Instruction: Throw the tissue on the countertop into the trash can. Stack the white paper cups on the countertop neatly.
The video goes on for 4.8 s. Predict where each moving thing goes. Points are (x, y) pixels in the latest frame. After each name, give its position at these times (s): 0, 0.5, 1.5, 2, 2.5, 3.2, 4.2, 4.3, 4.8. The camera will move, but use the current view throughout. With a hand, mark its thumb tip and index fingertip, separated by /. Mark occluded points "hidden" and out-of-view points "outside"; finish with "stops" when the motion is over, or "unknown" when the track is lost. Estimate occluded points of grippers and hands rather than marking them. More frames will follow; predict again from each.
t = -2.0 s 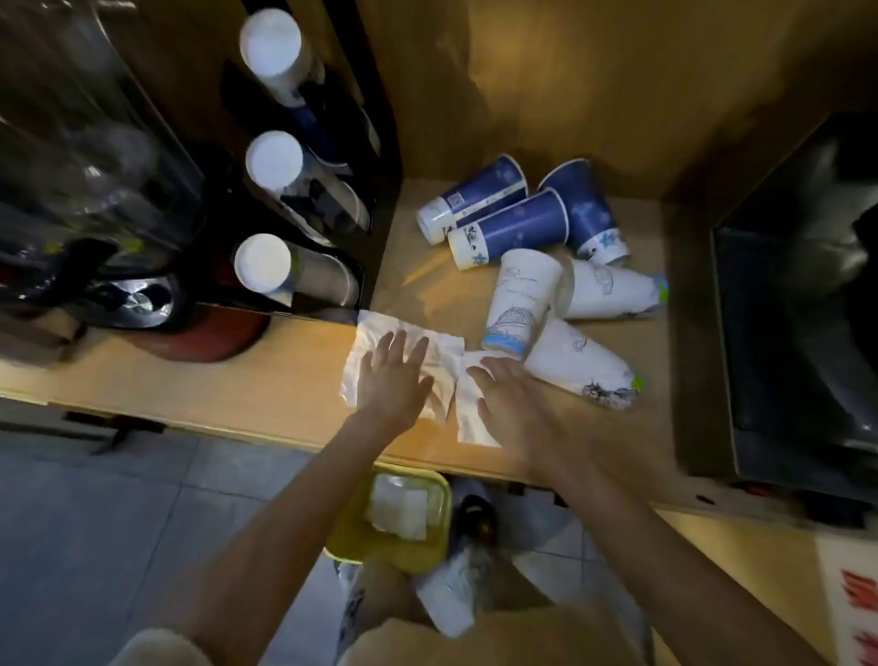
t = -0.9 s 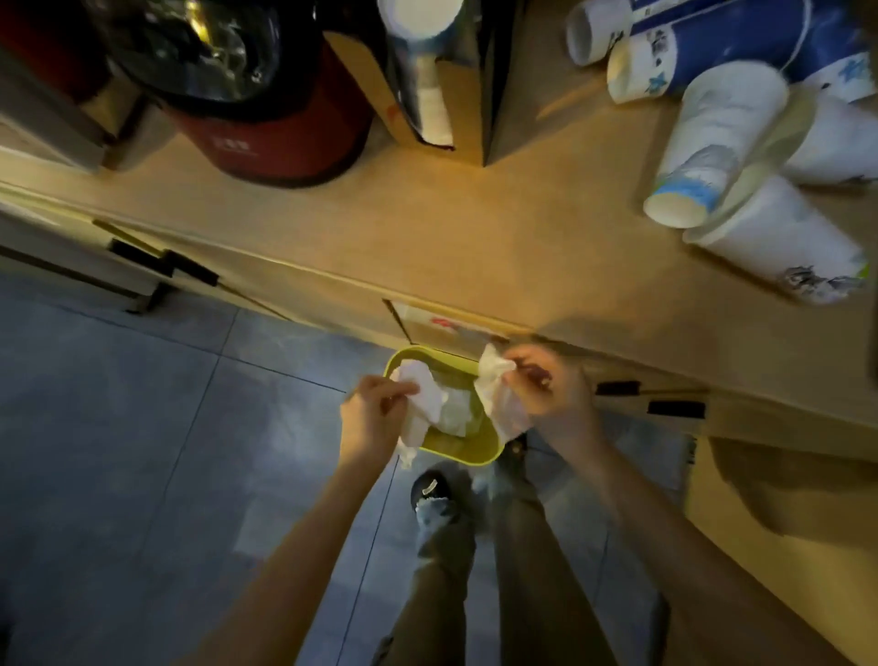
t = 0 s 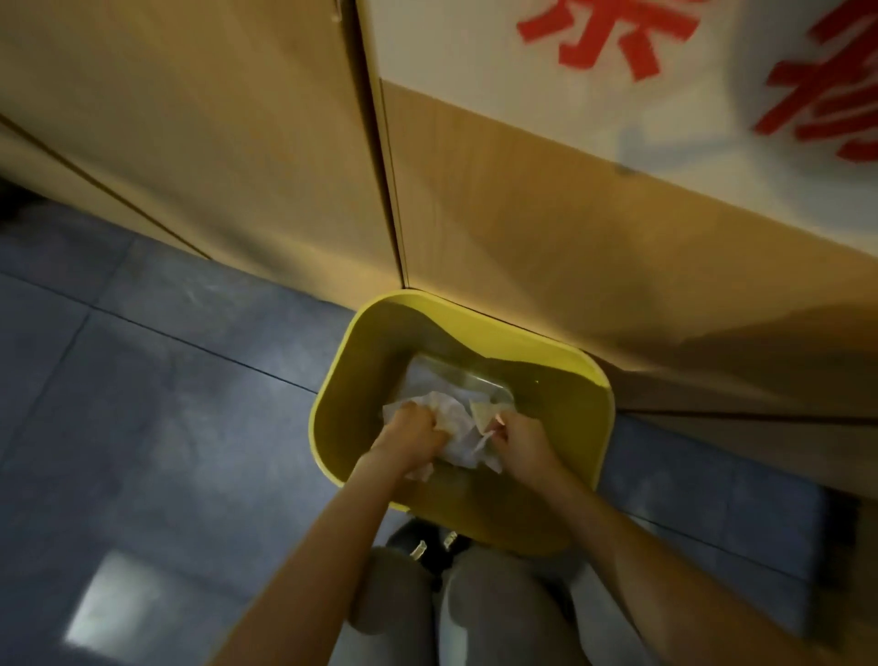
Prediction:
white paper tissue: (436, 419) (455, 404) hidden hidden hidden hidden hidden hidden hidden
white paper tissue: (487, 428) (501, 402) hidden hidden hidden hidden hidden hidden hidden
left hand: (448, 428)/(437, 415) (447, 407)/(443, 423) unknown
right hand: (494, 431)/(491, 432) (534, 386)/(523, 397) unknown

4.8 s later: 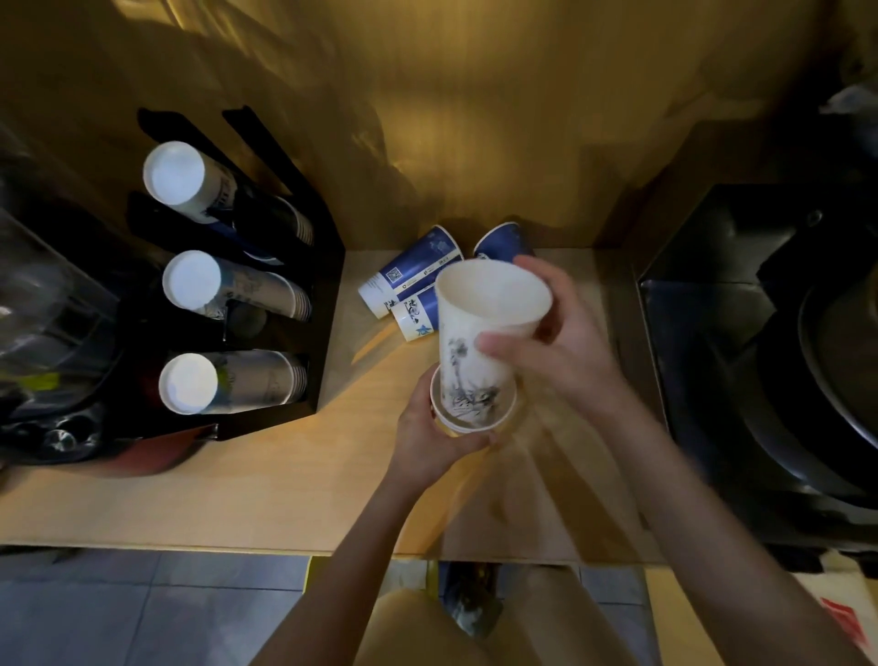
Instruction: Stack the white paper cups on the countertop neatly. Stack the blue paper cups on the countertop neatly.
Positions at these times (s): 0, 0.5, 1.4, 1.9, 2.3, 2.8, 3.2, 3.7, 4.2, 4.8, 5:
white paper cup: (473, 419) (475, 415) (582, 379) stops
white paper cup: (484, 336) (474, 390) (592, 359) stops
blue paper cup: (417, 313) (417, 313) (417, 313) (417, 313) (467, 288) (461, 313) (450, 330) (453, 356) (431, 372) (441, 381) (443, 382)
blue paper cup: (502, 243) (502, 243) (502, 243) (502, 243) (513, 261) (512, 272) (521, 243) (505, 218) (480, 312) (443, 357) (442, 358)
left hand: (498, 440)/(454, 365) (498, 439)/(460, 366) (606, 403)/(569, 318) (502, 309)/(506, 287) (483, 302)/(465, 247) (463, 329)/(453, 280) (466, 348)/(436, 295) (469, 401)/(429, 334) (467, 410)/(422, 347) stops
right hand: (473, 347)/(511, 258) (463, 437)/(496, 355) (574, 378)/(610, 331) (564, 283)/(574, 272) (520, 295)/(541, 241) (518, 311)/(532, 270) (517, 273)/(534, 243) (487, 273)/(518, 218) (439, 387)/(487, 310) (437, 390)/(470, 318) (455, 336)/(473, 334)

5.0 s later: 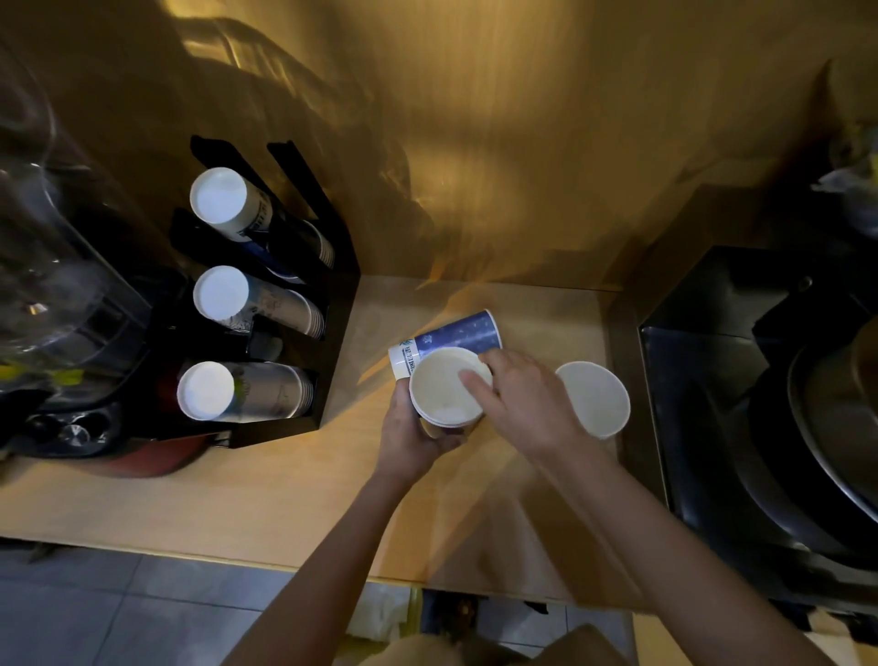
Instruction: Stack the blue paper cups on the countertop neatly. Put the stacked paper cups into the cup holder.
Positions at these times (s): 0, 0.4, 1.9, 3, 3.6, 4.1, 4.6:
blue paper cup: (447, 409) (449, 409) (452, 408) (449, 409) (343, 272) (85, 69) (119, 99)
blue paper cup: (449, 386) (451, 389) (452, 390) (450, 396) (369, 359) (163, 241) hidden
blue paper cup: (447, 339) (441, 334) (490, 267) (451, 366) (367, 379) (158, 252) hidden
left hand: (466, 442)/(424, 377) (465, 439)/(422, 378) (465, 442)/(428, 386) (466, 434)/(424, 366) (329, 313)/(336, 242) outside (55, 57)/outside
right hand: (464, 366)/(481, 366) (470, 313)/(479, 346) (518, 229)/(546, 212) (502, 344)/(493, 364) (374, 336)/(359, 333) (156, 230)/(195, 121) (185, 216)/(204, 109)

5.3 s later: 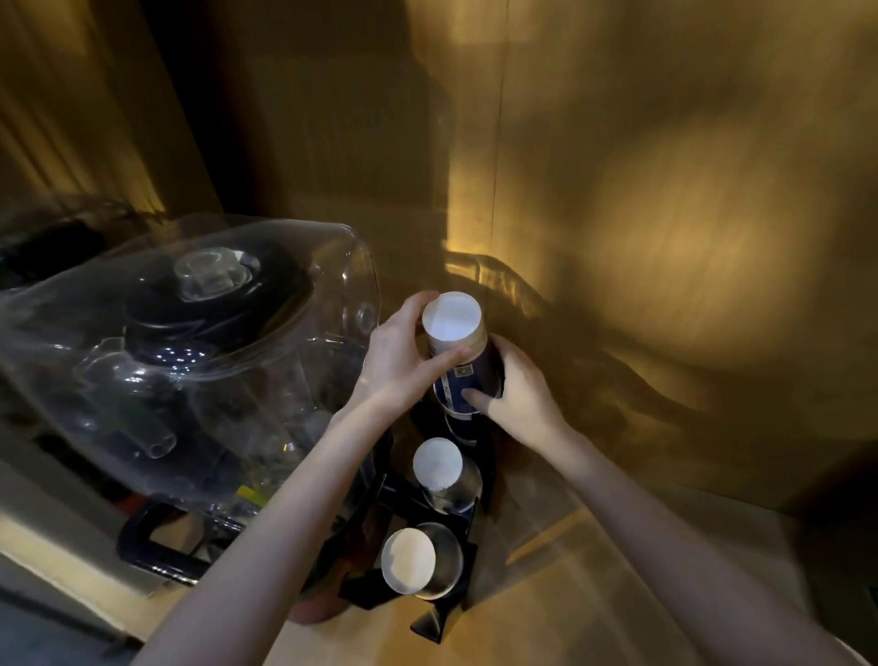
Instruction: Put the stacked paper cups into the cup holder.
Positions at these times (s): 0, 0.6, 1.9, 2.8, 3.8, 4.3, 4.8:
white paper cup: outside outside outside (754, 650) (480, 546) (358, 597) (395, 567)
white paper cup: outside outside outside (771, 623) hidden hidden hidden
blue paper cup: (460, 350) (463, 373) (465, 385) stops
left hand: (469, 348)/(440, 291) (475, 394)/(452, 344) outside/(798, 585) (682, 572)/(660, 600) (475, 661)/(428, 515) (355, 662)/(360, 528) (389, 598)/(397, 511)
right hand: (464, 388)/(483, 333) (470, 398)/(484, 375) outside (799, 643)/(790, 605) (438, 630)/(455, 528) (355, 633)/(409, 523) (393, 607)/(425, 522)

